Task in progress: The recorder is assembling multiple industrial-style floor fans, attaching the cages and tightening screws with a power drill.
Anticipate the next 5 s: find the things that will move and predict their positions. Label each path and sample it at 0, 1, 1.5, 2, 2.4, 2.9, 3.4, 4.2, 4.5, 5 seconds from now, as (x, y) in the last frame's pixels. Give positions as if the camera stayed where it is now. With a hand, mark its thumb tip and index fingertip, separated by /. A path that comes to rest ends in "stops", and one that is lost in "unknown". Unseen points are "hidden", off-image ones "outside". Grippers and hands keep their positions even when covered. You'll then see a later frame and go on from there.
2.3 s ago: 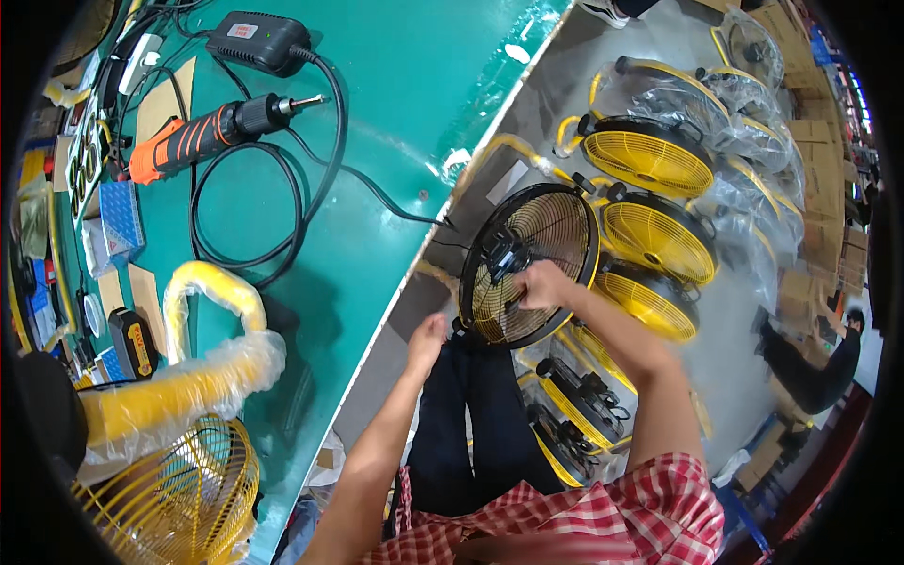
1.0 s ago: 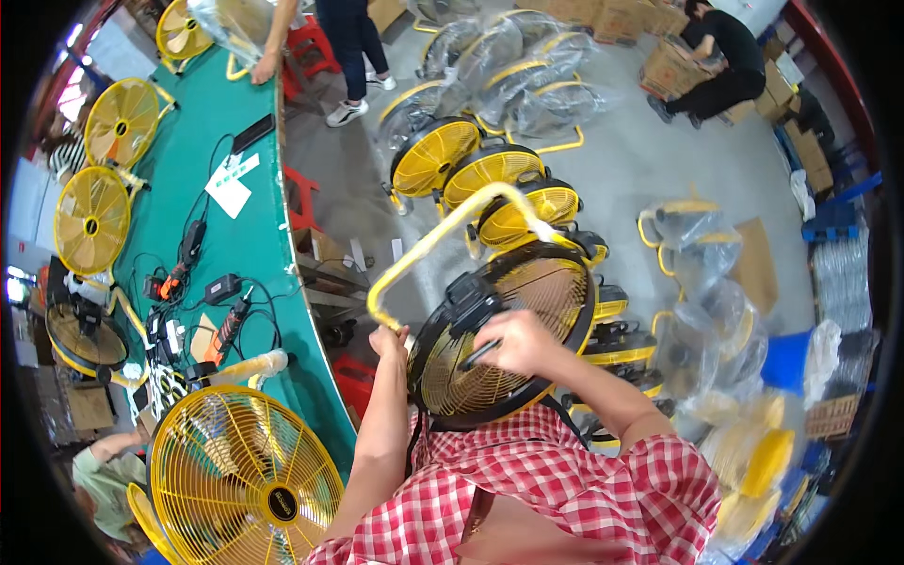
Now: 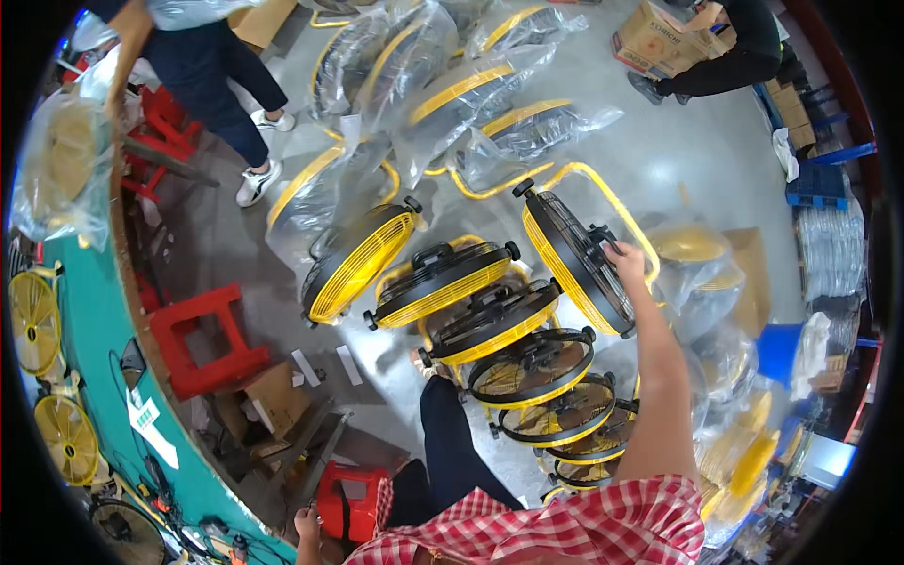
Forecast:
yellow and black floor fan: (579, 263) (572, 248) (581, 241) (599, 231) (599, 231) hidden hidden hidden hidden hidden
thin black power cable with plug: (311, 511) hidden hidden (338, 462) (347, 522) hidden outside outside stops
left hand: (311, 508)/(313, 509) (319, 482)/(317, 480) (327, 466)/(326, 463) (349, 464)/(346, 454) (334, 544)/(334, 530) unknown
right hand: (605, 250)/(604, 246) (624, 204)/(637, 209) (595, 212)/(605, 209) (551, 267)/(556, 263) (388, 486)/(356, 456) outside unknown

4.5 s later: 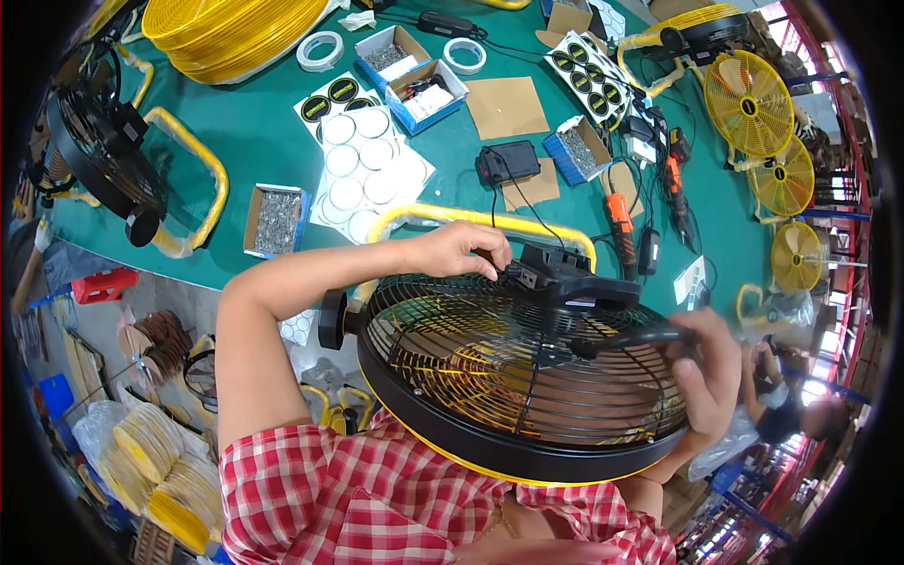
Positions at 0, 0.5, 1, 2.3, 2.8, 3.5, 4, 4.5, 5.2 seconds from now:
yellow and black floor fan: (523, 374) (521, 365) (527, 310) (519, 208) (515, 203) (520, 203) (527, 212) (513, 289) (601, 424)
thin black power cable with plug: (494, 209) (493, 205) (455, 167) hidden hidden hidden hidden hidden (606, 358)
left hand: (493, 280)/(495, 269) (496, 269)/(499, 259) (487, 235)/(504, 216) (363, 264)/(331, 238) (370, 264)/(335, 236) (375, 260)/(337, 238) (381, 263)/(401, 244) (399, 258)/(431, 246) (516, 372)/(516, 368)
right hand: (677, 364)/(681, 319) (669, 358)/(675, 317) (679, 255)/(668, 240) (591, 102)/(572, 81) (586, 91)/(566, 70) (590, 94)/(570, 74) (603, 105)/(591, 101) (635, 298)/(614, 273) (683, 430)/(678, 427)

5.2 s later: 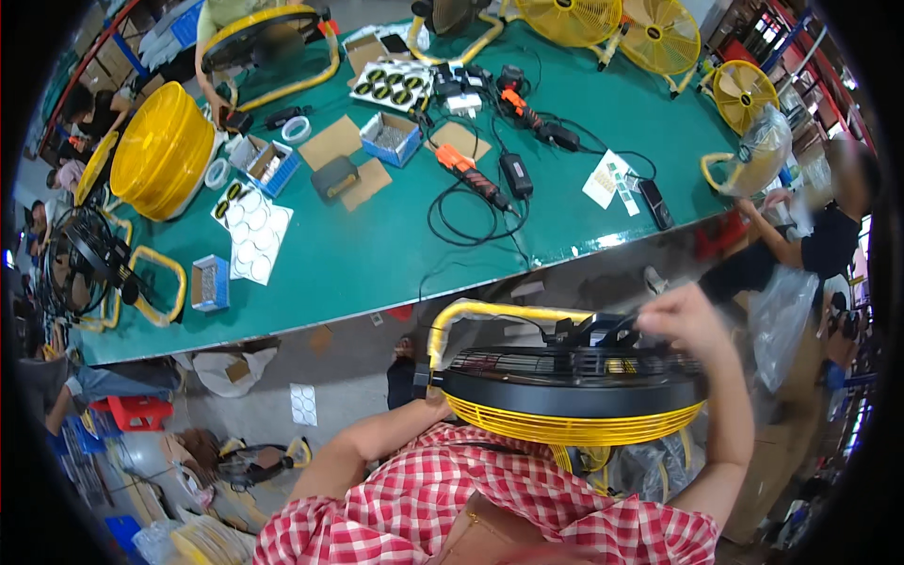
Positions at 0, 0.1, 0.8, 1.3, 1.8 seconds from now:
yellow and black floor fan: (568, 388) (565, 396) (540, 349) (537, 337) (512, 316)
left hand: (468, 373)/(473, 371) (464, 389)/(467, 388) (375, 434)/(378, 435) (397, 412)/(402, 415) (309, 385)/(313, 384)
right hand: (642, 326)/(641, 329) (610, 350)/(609, 348) (508, 362)/(514, 363) (537, 312)/(539, 310) (515, 322)/(516, 325)

